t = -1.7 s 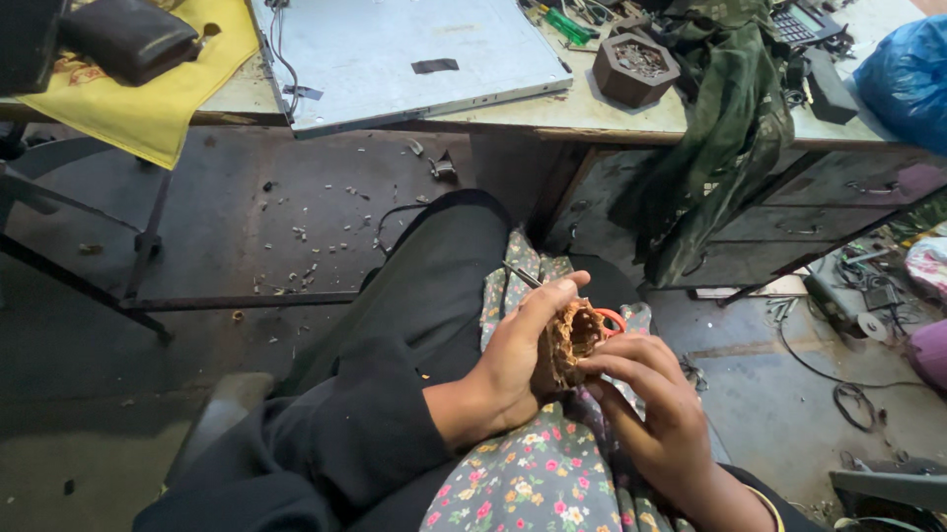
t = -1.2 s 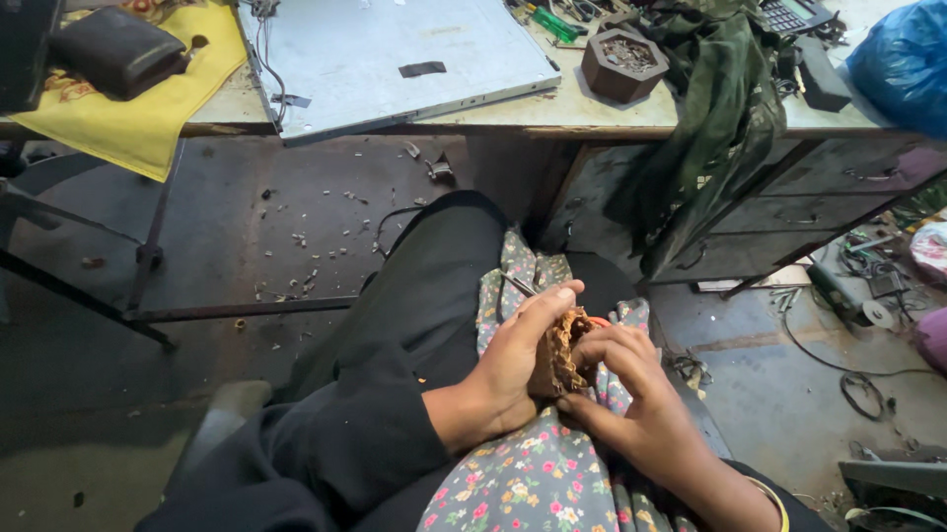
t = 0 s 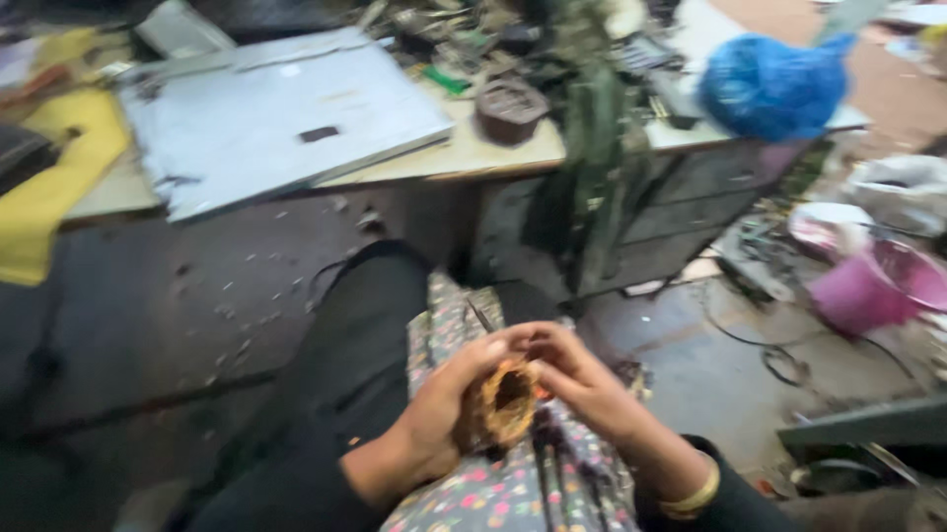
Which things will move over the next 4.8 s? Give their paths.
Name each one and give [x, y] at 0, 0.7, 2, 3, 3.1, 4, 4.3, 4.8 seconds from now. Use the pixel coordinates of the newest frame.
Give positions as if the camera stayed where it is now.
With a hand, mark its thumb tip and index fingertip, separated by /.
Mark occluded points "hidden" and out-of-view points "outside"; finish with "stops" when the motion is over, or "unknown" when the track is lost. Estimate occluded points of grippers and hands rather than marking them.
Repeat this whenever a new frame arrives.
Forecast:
rusty motor stator with copper windings: [503, 403] [458, 369] [435, 332] [465, 348] [465, 347] [471, 360] [473, 376] [442, 356]
orange-handled scissors: [521, 362] hidden [529, 420] [568, 395] [570, 399] [533, 404] [529, 412] [582, 460]
left hand: [493, 347]/[531, 336] [438, 307]/[476, 323] [366, 316]/[436, 276] [465, 365]/[479, 290] [471, 371]/[479, 291] [469, 350]/[492, 310] [459, 342]/[508, 320] [405, 300]/[466, 308]
right hand: [532, 363]/[518, 330] [518, 385]/[518, 359] [541, 419]/[517, 357] [530, 421]/[511, 366] [537, 424]/[512, 370] [511, 416]/[500, 384] [508, 424]/[498, 397] [571, 433]/[553, 430]

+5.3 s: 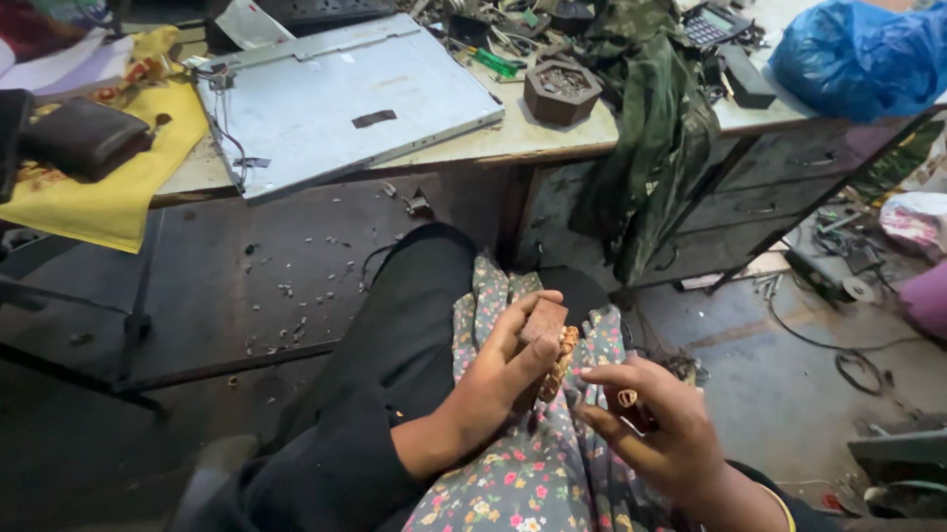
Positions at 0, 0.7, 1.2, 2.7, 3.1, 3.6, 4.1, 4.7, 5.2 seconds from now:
rusty motor stator with copper windings: [545, 349] [550, 374] [535, 337] [542, 351] [553, 380] [544, 355] [540, 336] [548, 347] [571, 375]
orange-handled scissors: [629, 406] [649, 409] hidden [582, 365] [625, 367] [595, 358] [656, 356] [678, 384] [633, 375]
left hand: [547, 342]/[557, 301] [522, 340]/[589, 320] [520, 343]/[561, 286] [486, 324]/[545, 292] [517, 318]/[584, 326] [500, 307]/[555, 300] [573, 387]/[563, 289] [542, 356]/[577, 305] [599, 432]/[599, 327]
right hand: [593, 416]/[595, 382] [689, 332]/[625, 373] [580, 432]/[565, 394] [573, 370]/[579, 340] [607, 366]/[620, 349] [588, 392]/[596, 341] [706, 336]/[676, 338] [653, 429]/[636, 379] [604, 411]/[606, 392]

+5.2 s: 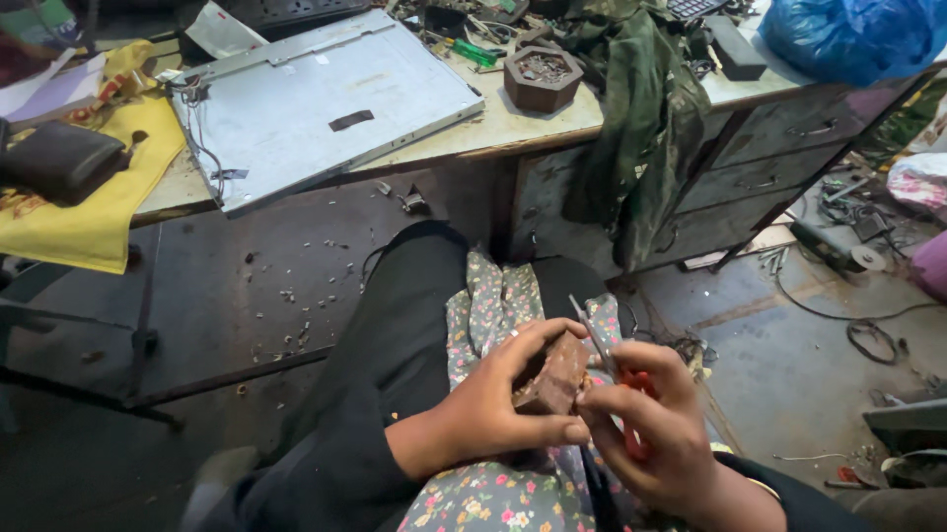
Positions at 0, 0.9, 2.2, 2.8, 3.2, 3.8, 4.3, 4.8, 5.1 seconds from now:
rusty motor stator with copper windings: [553, 381] [525, 374] [532, 364] [527, 375] [544, 393] [541, 384] [524, 383] [529, 384] [528, 374]
orange-handled scissors: [617, 377] [617, 405] [632, 383] [620, 393] [646, 416] [738, 439] [642, 426] [645, 432] [630, 405]
left hand: [582, 439]/[581, 331] [490, 361]/[565, 315] [546, 422]/[539, 302] [467, 345]/[563, 312] [528, 396]/[579, 341] [534, 438]/[567, 327] [563, 469]/[533, 310] [576, 453]/[531, 321] [582, 421]/[525, 309]
right hand: [591, 414]/[590, 397] [637, 440]/[625, 396] [611, 392]/[622, 354] [629, 423]/[619, 385] [669, 450]/[639, 404] [724, 475]/[728, 399] [665, 468]/[641, 425] [686, 469]/[637, 430] [658, 439]/[629, 400]

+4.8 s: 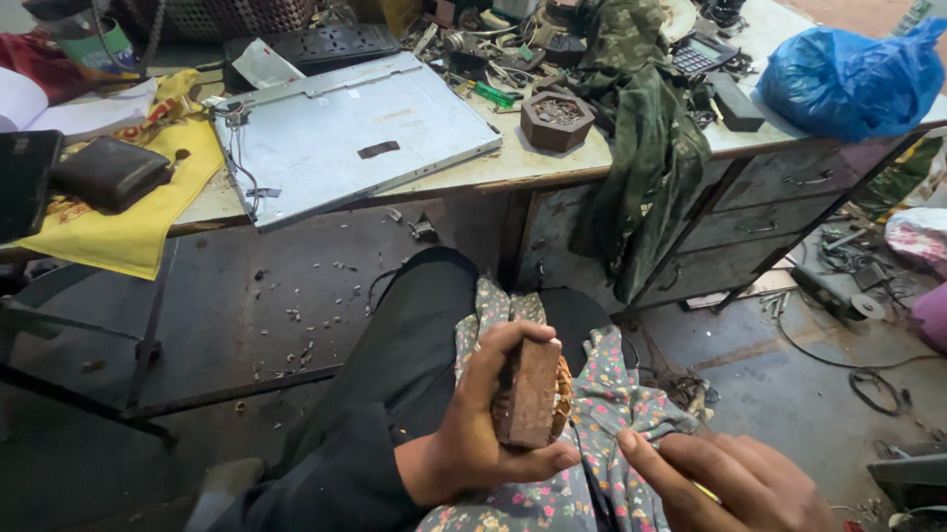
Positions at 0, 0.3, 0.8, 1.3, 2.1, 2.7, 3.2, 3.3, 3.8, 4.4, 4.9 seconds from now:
rusty motor stator with copper windings: [534, 393] [534, 384] [529, 358] [536, 367] [537, 378] [520, 354] [527, 358] [529, 357] [528, 363] [539, 379] [524, 371]
orange-handled scissors: [639, 448] [626, 420] [607, 392] [615, 408] [631, 421] [604, 411] [619, 410] [624, 401] [606, 412] [594, 421] [576, 407]
left hand: [575, 459]/[539, 335] [582, 430]/[534, 324] [576, 394]/[525, 303] [548, 395]/[547, 318] [582, 439]/[542, 317] [542, 396]/[526, 306] [537, 379]/[539, 302] [560, 400]/[535, 303] [540, 390]/[532, 311] [527, 398]/[563, 331] [515, 359]/[542, 314]
right hand: [677, 485]/[632, 444] [652, 454]/[625, 415] [630, 435]/[601, 388] [604, 418]/[599, 370] [661, 456]/[631, 415] [600, 426]/[597, 383] [617, 432]/[604, 384] [634, 438]/[614, 392] [592, 423]/[593, 381] [589, 432]/[575, 428] [564, 468]/[582, 398]

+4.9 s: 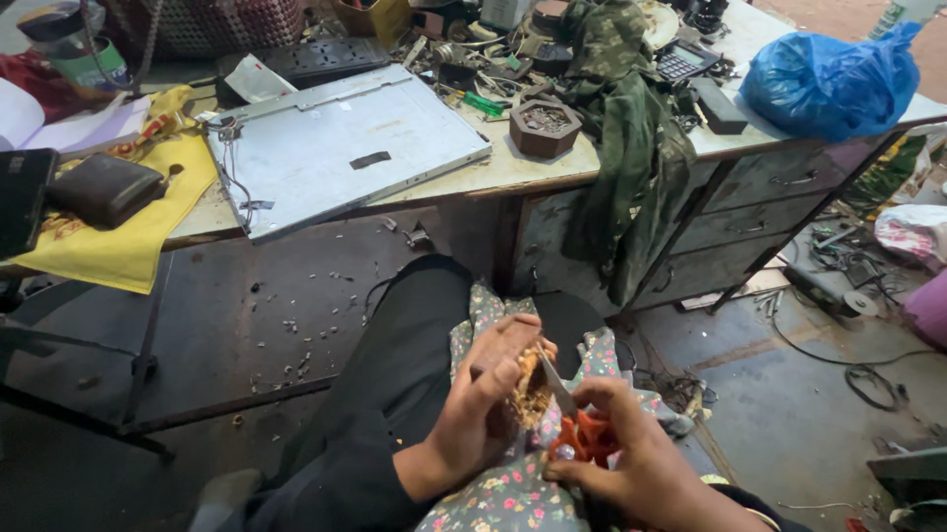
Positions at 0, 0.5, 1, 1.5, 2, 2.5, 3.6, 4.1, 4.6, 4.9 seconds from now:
rusty motor stator with copper windings: [515, 377] [508, 372] [503, 367] [519, 364] [530, 379] [520, 404] [543, 394] [553, 412] [561, 414] [563, 417]
orange-handled scissors: [568, 411] [562, 389] [576, 385] [604, 367] [611, 387] [610, 408] [663, 410] [653, 467] stops
left hand: [506, 365]/[532, 321] [496, 367]/[509, 313] [524, 380]/[509, 316] [556, 403]/[530, 319] [553, 423]/[549, 332] [510, 444]/[547, 343] [559, 449]/[562, 343] [583, 478]/[568, 358] [589, 479]/[583, 362] [590, 479]/[582, 362]
right hand: [557, 471]/[574, 401] [560, 438]/[563, 378] [575, 409]/[575, 371] [616, 390]/[603, 350] [615, 396]/[611, 363] [625, 415]/[605, 401] [639, 418]/[639, 381] [590, 444]/[604, 424] [601, 443]/[609, 433] [599, 451]/[610, 438]

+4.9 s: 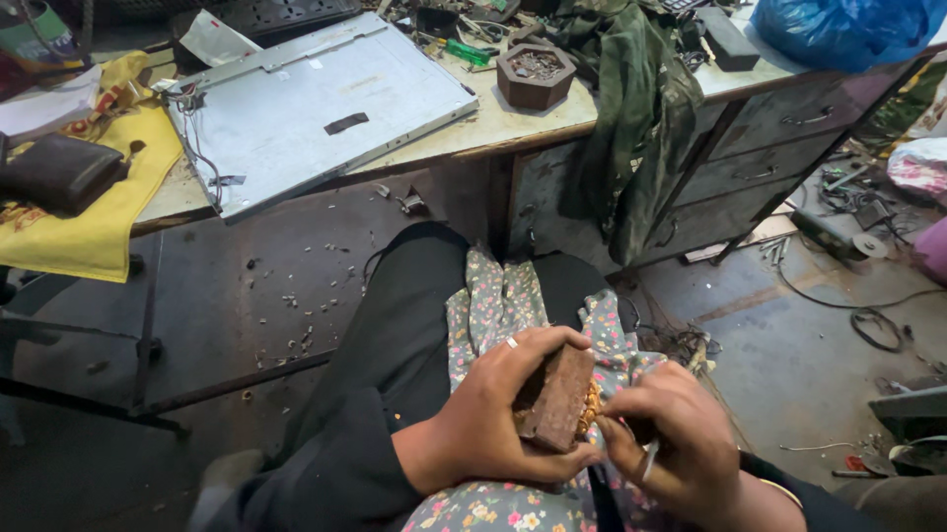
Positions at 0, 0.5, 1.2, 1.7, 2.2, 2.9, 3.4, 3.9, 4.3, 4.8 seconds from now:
rusty motor stator with copper windings: [559, 398] [549, 385] [553, 386] [558, 392] [543, 383] [525, 358] [583, 425] [580, 416] [545, 387] [493, 327]
orange-handled scissors: [654, 440] [661, 415] [657, 406] [637, 415] [609, 431] [606, 404] [655, 385] [629, 353] [624, 391] [561, 371]
left hand: [589, 459]/[578, 339] [572, 439]/[576, 332] [575, 439]/[582, 338] [578, 445]/[590, 348] [568, 442]/[566, 326] [558, 416]/[540, 296] [593, 468]/[619, 397] [596, 449]/[607, 393] [546, 334]/[578, 342] [457, 285]/[500, 283]
right hand: [599, 426]/[610, 415] [625, 427]/[643, 376] [630, 421]/[647, 395] [610, 431]/[628, 405] [603, 421]/[592, 421] [592, 426]/[580, 407] [667, 352]/[652, 318] [641, 354]/[627, 259] [591, 424]/[663, 420] [574, 433]/[568, 381]

